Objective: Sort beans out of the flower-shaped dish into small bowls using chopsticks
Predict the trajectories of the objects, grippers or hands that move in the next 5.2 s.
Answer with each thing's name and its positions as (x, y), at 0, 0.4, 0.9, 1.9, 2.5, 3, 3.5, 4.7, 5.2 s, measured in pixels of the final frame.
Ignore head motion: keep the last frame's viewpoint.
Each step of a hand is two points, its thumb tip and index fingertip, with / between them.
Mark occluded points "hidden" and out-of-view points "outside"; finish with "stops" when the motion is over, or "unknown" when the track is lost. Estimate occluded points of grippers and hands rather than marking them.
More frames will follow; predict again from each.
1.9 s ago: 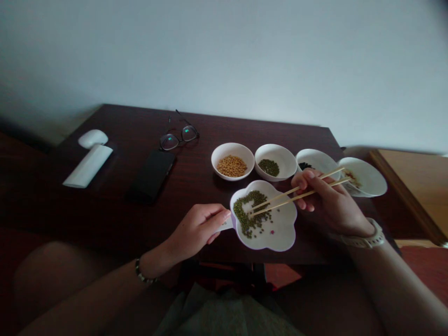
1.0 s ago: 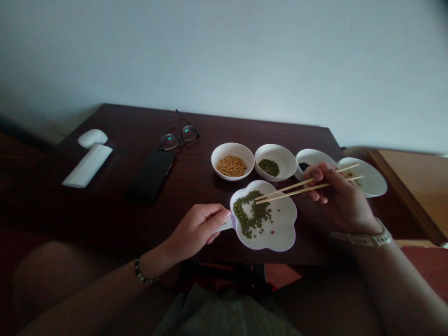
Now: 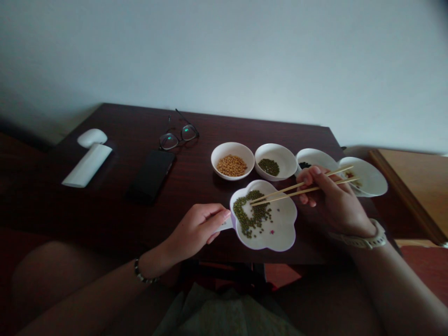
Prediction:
pair of wooden chopsticks: (303, 189) (310, 184) (325, 176) (304, 187) (296, 193) (294, 193) (300, 193) (302, 191) (298, 191)
right hand: (311, 167)/(308, 185) (324, 161)/(323, 179) (337, 156)/(336, 173) (313, 165)/(314, 183) (301, 171)/(296, 188) (299, 172)/(293, 190) (304, 170)/(302, 188) (306, 169)/(305, 187) (302, 170)/(300, 188)

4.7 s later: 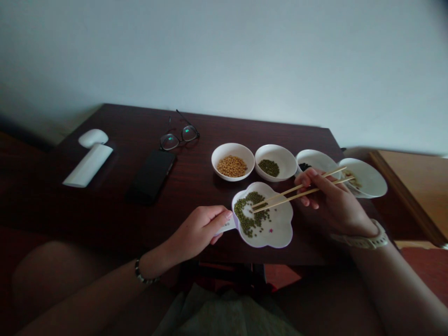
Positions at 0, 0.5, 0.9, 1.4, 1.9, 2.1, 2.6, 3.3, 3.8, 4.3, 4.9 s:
pair of wooden chopsticks: (302, 191) (298, 192) (297, 193) (299, 191) (324, 175) (300, 194) (295, 196) (297, 194) (312, 183) (319, 180) (300, 189)
right hand: (306, 169)/(305, 187) (302, 171)/(300, 189) (301, 171)/(297, 190) (309, 168)/(307, 185) (338, 157)/(335, 172) (307, 170)/(305, 187) (300, 174)/(296, 191) (302, 171)/(300, 190) (326, 161)/(326, 177) (331, 160)/(328, 175) (307, 170)/(303, 185)

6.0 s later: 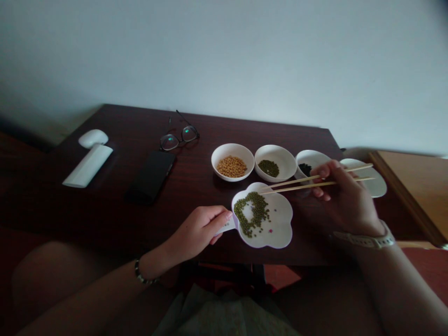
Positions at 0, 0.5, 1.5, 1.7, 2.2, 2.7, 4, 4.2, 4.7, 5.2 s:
pair of wooden chopsticks: (316, 183) (302, 189) (301, 190) (303, 188) (335, 171) (305, 188) (300, 191) stops
right hand: (329, 161)/(324, 178) (308, 169)/(304, 184) (307, 169)/(302, 187) (315, 165)/(312, 184) (350, 154)/(347, 168) (313, 167)/(310, 183) (306, 170)/(301, 187) stops

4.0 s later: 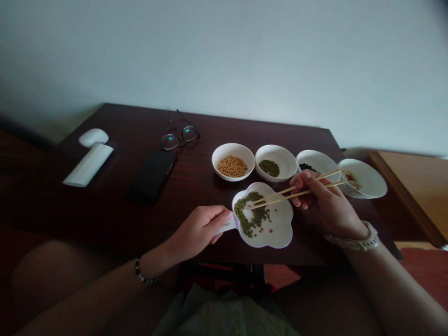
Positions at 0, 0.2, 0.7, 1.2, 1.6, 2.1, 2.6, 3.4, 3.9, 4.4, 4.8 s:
pair of wooden chopsticks: (297, 192) (299, 191) (298, 191) (297, 192) (297, 192) (302, 189) (330, 174) (303, 190) stops
right hand: (303, 172)/(298, 188) (305, 170)/(301, 187) (305, 171)/(303, 186) (304, 171)/(300, 188) (303, 171)/(299, 188) (314, 166)/(312, 184) (344, 157)/(340, 172) (310, 168)/(308, 186) stops

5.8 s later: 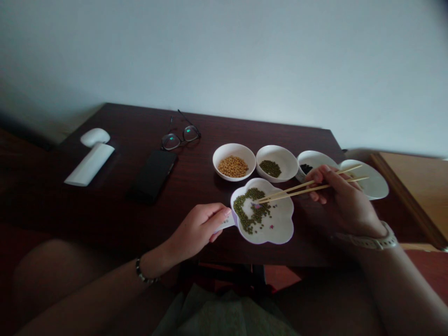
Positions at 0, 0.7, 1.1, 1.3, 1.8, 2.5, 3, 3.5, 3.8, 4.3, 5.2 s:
pair of wooden chopsticks: (310, 188) (312, 187) (313, 187) (314, 187) (312, 187) (315, 188) (318, 188) (314, 188) (315, 186) (333, 175) (309, 187)
right hand: (318, 166)/(318, 183) (318, 166)/(317, 183) (319, 166)/(318, 183) (320, 166)/(318, 184) (318, 167)/(317, 185) (320, 166)/(318, 184) (323, 166)/(320, 184) (319, 166)/(317, 185) (326, 163)/(324, 181) (346, 157)/(344, 173) (317, 167)/(313, 184)

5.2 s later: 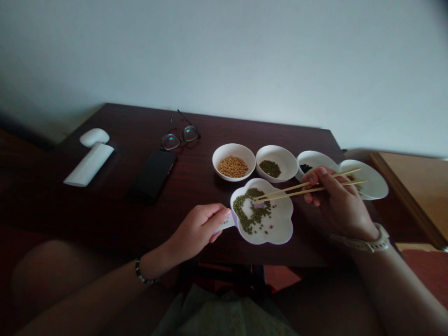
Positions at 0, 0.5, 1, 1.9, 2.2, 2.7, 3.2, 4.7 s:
pair of wooden chopsticks: (308, 188) (335, 175) (338, 172) (308, 190) (307, 187) (304, 188) (304, 188) (297, 191)
right hand: (316, 167)/(312, 185) (353, 157)/(354, 169) (355, 157)/(357, 169) (313, 170)/(311, 186) (316, 167)/(311, 184) (315, 168)/(310, 185) (315, 168)/(309, 184) (308, 170)/(304, 187)

